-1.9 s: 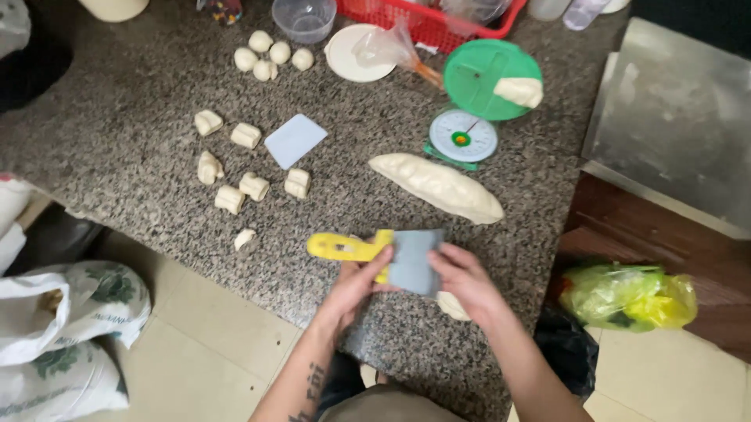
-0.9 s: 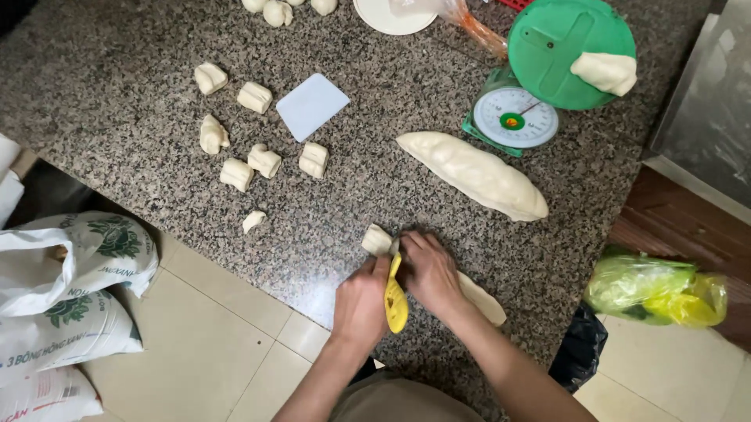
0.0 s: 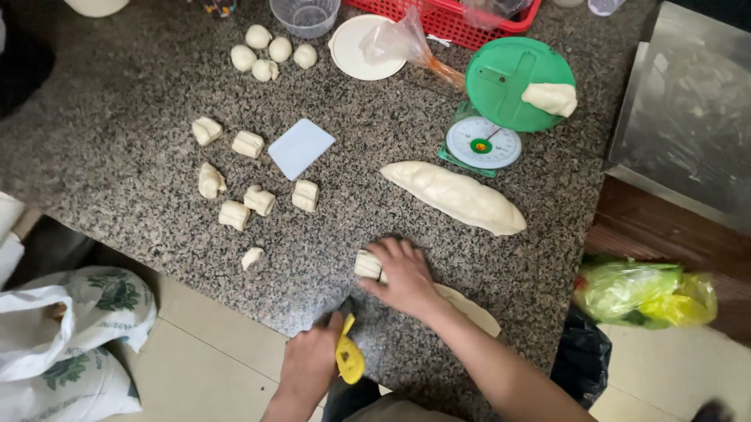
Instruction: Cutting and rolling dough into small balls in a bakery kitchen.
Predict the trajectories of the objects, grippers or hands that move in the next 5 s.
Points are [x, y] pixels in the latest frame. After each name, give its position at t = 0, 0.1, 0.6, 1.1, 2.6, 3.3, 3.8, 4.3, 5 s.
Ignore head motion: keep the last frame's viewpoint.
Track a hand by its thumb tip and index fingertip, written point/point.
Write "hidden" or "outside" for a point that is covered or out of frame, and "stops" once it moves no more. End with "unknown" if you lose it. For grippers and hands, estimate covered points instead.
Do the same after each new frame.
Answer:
yellow-handled metal scraper: [349, 345] [348, 329] [343, 293] [353, 295] [412, 311] [364, 344] [330, 295] [340, 299] [334, 302]
long thin dough strip: [465, 308] [465, 308] [465, 308] [465, 308] [478, 309] [445, 315] stops
tapered dough piece: [550, 98] [550, 98] [529, 87] [502, 73] [348, 153] stops
cut dough chunk: [368, 265] [366, 264] [484, 84] hidden [495, 83] [495, 83] [495, 83] [460, 70] [312, 112]
cut dough chunk: hidden hidden hidden hidden [385, 273] [384, 275] [492, 125] [533, 102] [533, 102]
left hand: [331, 337]/[333, 321] [335, 332]/[333, 310] [330, 296]/[325, 282] [331, 298]/[328, 283] [401, 318]/[394, 289] [347, 343]/[349, 313] [318, 302]/[312, 275] [319, 302]/[315, 288] [319, 315]/[313, 294]
right hand: [363, 282]/[368, 247] [360, 280]/[363, 255] [477, 101]/[499, 55] [483, 83]/[528, 37] [416, 292]/[406, 269] [383, 298]/[385, 247] [482, 137]/[512, 81] [452, 79]/[474, 48] [363, 226]/[389, 193]

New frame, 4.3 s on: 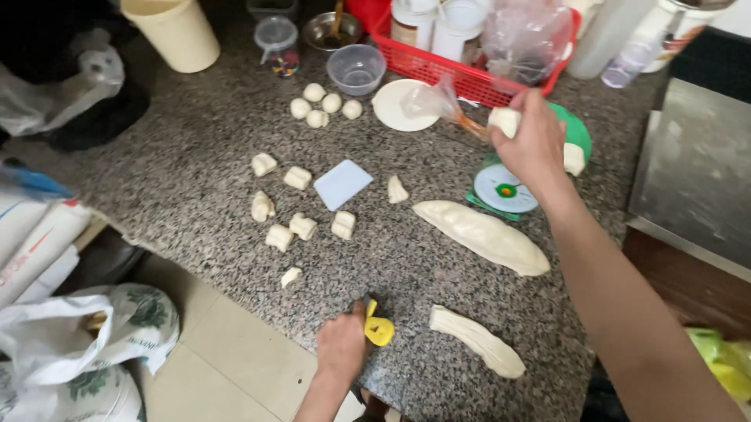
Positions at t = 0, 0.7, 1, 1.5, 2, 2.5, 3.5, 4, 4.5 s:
yellow-handled metal scraper: [377, 325] [371, 326] [360, 317] [339, 309] [366, 273] [404, 308] [354, 304] stops
long thin dough strip: [479, 339] [479, 339] [462, 324] [397, 287] [397, 285] [404, 293] [416, 306] stops
cut dough chunk: [505, 122] [365, 153] stops
cut dough chunk: [573, 158] [573, 158] [573, 158] [573, 158] [573, 158] [573, 158] [573, 158] [553, 155] [439, 153]
cut dough chunk: hidden hidden hidden hidden hidden [382, 277] [404, 238] [530, 137] [530, 137]
left hand: [357, 325]/[353, 312] [356, 338]/[352, 316] [350, 327]/[350, 302] [346, 321]/[344, 313] [367, 286]/[367, 278] [399, 309]/[393, 292] [348, 314]/[345, 285] [342, 310]/[342, 290] [343, 310]/[344, 298]
right hand: [496, 129]/[517, 105] [408, 253]/[431, 226] [454, 350]/[480, 308] [390, 306]/[410, 272] [400, 303]/[403, 279] [401, 296]/[399, 277] [396, 252]/[401, 223] [539, 162]/[554, 146] [449, 145]/[458, 126]

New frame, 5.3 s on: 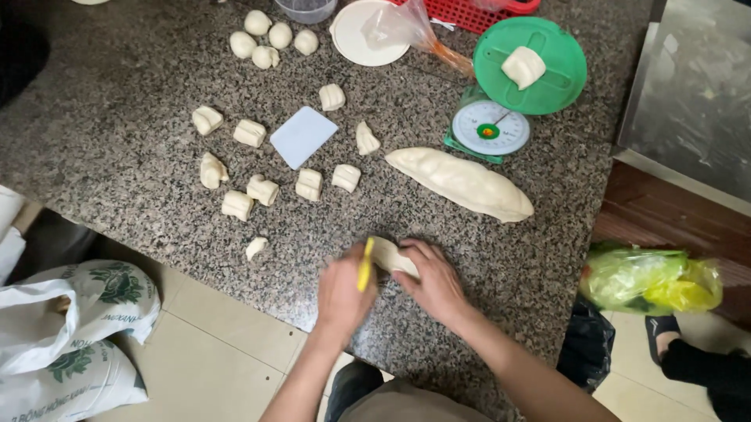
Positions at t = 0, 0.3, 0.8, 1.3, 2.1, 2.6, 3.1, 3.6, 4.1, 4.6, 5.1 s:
yellow-handled metal scraper: [366, 265] [400, 286] [407, 273] [356, 286] [348, 284] [353, 301] [392, 272] [430, 305] [421, 307] [369, 294] [366, 291]
long thin dough strip: [395, 259] [398, 263] [403, 270] [408, 277] [408, 277] [408, 277] [410, 268] [412, 272] [415, 277] stops
cut dough chunk: [523, 67] [523, 67] [523, 67] [523, 67] [477, 73] [278, 223] stops
cut dough chunk: hidden [378, 250] [378, 250] [395, 220] [563, 96] [563, 96] [563, 96] [563, 96] [563, 96] [563, 96] [544, 92]
plump dough piece: hidden hidden hidden hidden hidden hidden hidden [400, 264] [400, 264] [415, 204] [516, 77]
left hand: [370, 271]/[372, 257] [388, 291]/[385, 269] [386, 277]/[388, 271] [346, 297]/[345, 275] [342, 295]/[339, 276] [342, 305]/[337, 291] [395, 283]/[391, 270] [409, 307]/[408, 281] [397, 309]/[402, 290] [357, 304]/[364, 277] [352, 303]/[355, 284]
right hand: [395, 274]/[399, 255] [406, 272]/[402, 259] [399, 286]/[397, 261] [385, 237]/[390, 209] [469, 87]/[487, 62] [321, 215]/[326, 179] [406, 292]/[418, 262] [425, 280]/[418, 272] [421, 298]/[419, 274] [414, 224]/[411, 191] [534, 107]/[550, 77]

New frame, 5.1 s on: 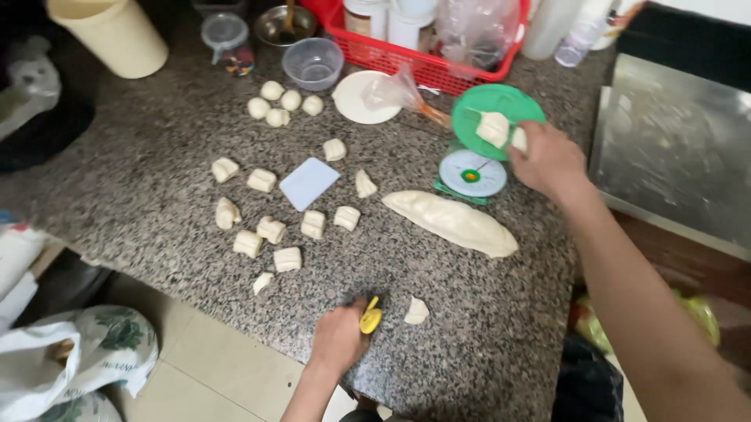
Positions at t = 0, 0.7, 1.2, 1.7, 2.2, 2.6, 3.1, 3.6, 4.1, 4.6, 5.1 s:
yellow-handled metal scraper: [371, 316] [376, 318] [303, 327] [161, 362] [247, 304] [376, 314] [374, 310] [330, 282] stops
long thin dough strip: [415, 311] [415, 311] [391, 309] [388, 294] [385, 279] [445, 310] stops
cut dough chunk: [520, 140] [323, 259] stops
plump dough piece: [493, 128] [493, 128] [493, 128] [493, 128] [493, 128] [493, 128] [474, 142] [348, 126] [17, 211] [71, 160] [137, 122]
small dough scrap: [263, 281] [263, 281] [263, 281] [258, 283] [380, 279] [438, 307] stops
left hand: [356, 331]/[359, 313] [364, 334]/[366, 315] [315, 336]/[321, 325] [190, 358]/[182, 341] [268, 308]/[269, 294] [381, 323]/[384, 317] [380, 319]/[355, 323] [236, 275]/[238, 277] outside [42, 147]/[61, 150] [117, 109]/[140, 112]
right hand: [513, 152]/[525, 128] [373, 273]/[373, 230] [384, 315]/[384, 311] [264, 282]/[266, 274] [392, 284]/[393, 268] [466, 303]/[480, 290] [477, 139]/[499, 135] [341, 128]/[359, 102] [4, 217]/[17, 192] [65, 158]/[85, 154] [120, 111]/[149, 111]

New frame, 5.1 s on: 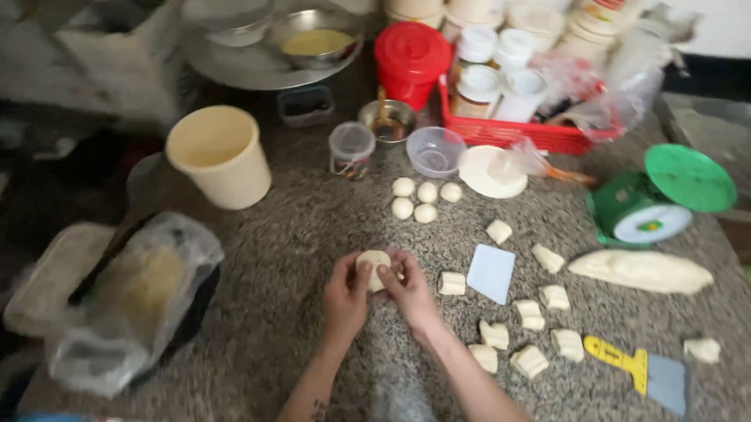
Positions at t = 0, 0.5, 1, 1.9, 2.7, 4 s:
plump dough piece: [373, 270] [386, 285] [337, 294] hidden hidden hidden
left hand: [365, 264]/[366, 257] [379, 271]/[384, 281] [317, 287]/[322, 279] [349, 308]/[336, 312] [337, 273]/[331, 281] [348, 290]/[336, 298]
right hand: [375, 265]/[379, 254] [422, 246]/[391, 268] [366, 317]/[371, 298] [373, 314]/[384, 304] stops

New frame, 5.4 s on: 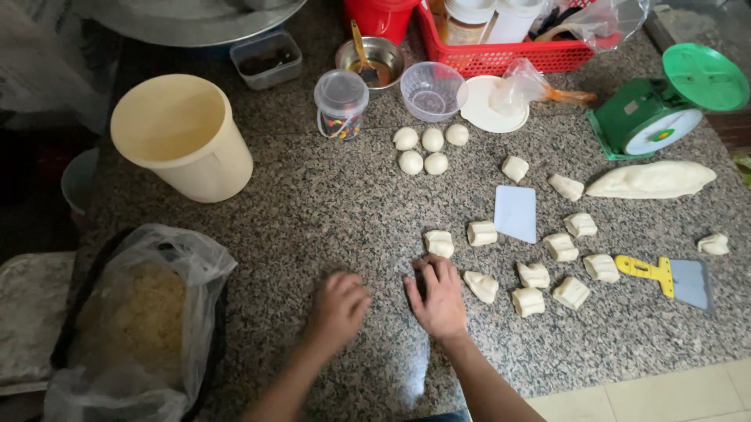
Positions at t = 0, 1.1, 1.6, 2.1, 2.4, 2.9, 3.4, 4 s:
plump dough piece: hidden hidden hidden hidden hidden hidden [433, 194] [477, 149]
left hand: [365, 297]/[366, 294] [354, 242]/[349, 245] [369, 261]/[364, 269] [377, 297]/[367, 296] [369, 258]/[360, 262] [383, 293]/[369, 286] [435, 207]/[442, 171] [465, 172]/[467, 162]
right hand: [407, 279]/[416, 264] [404, 279]/[414, 263] [402, 278]/[412, 263] [404, 278]/[414, 263] [405, 278]/[416, 263] [405, 276]/[416, 261] [413, 275]/[423, 253] [418, 273]/[428, 256]

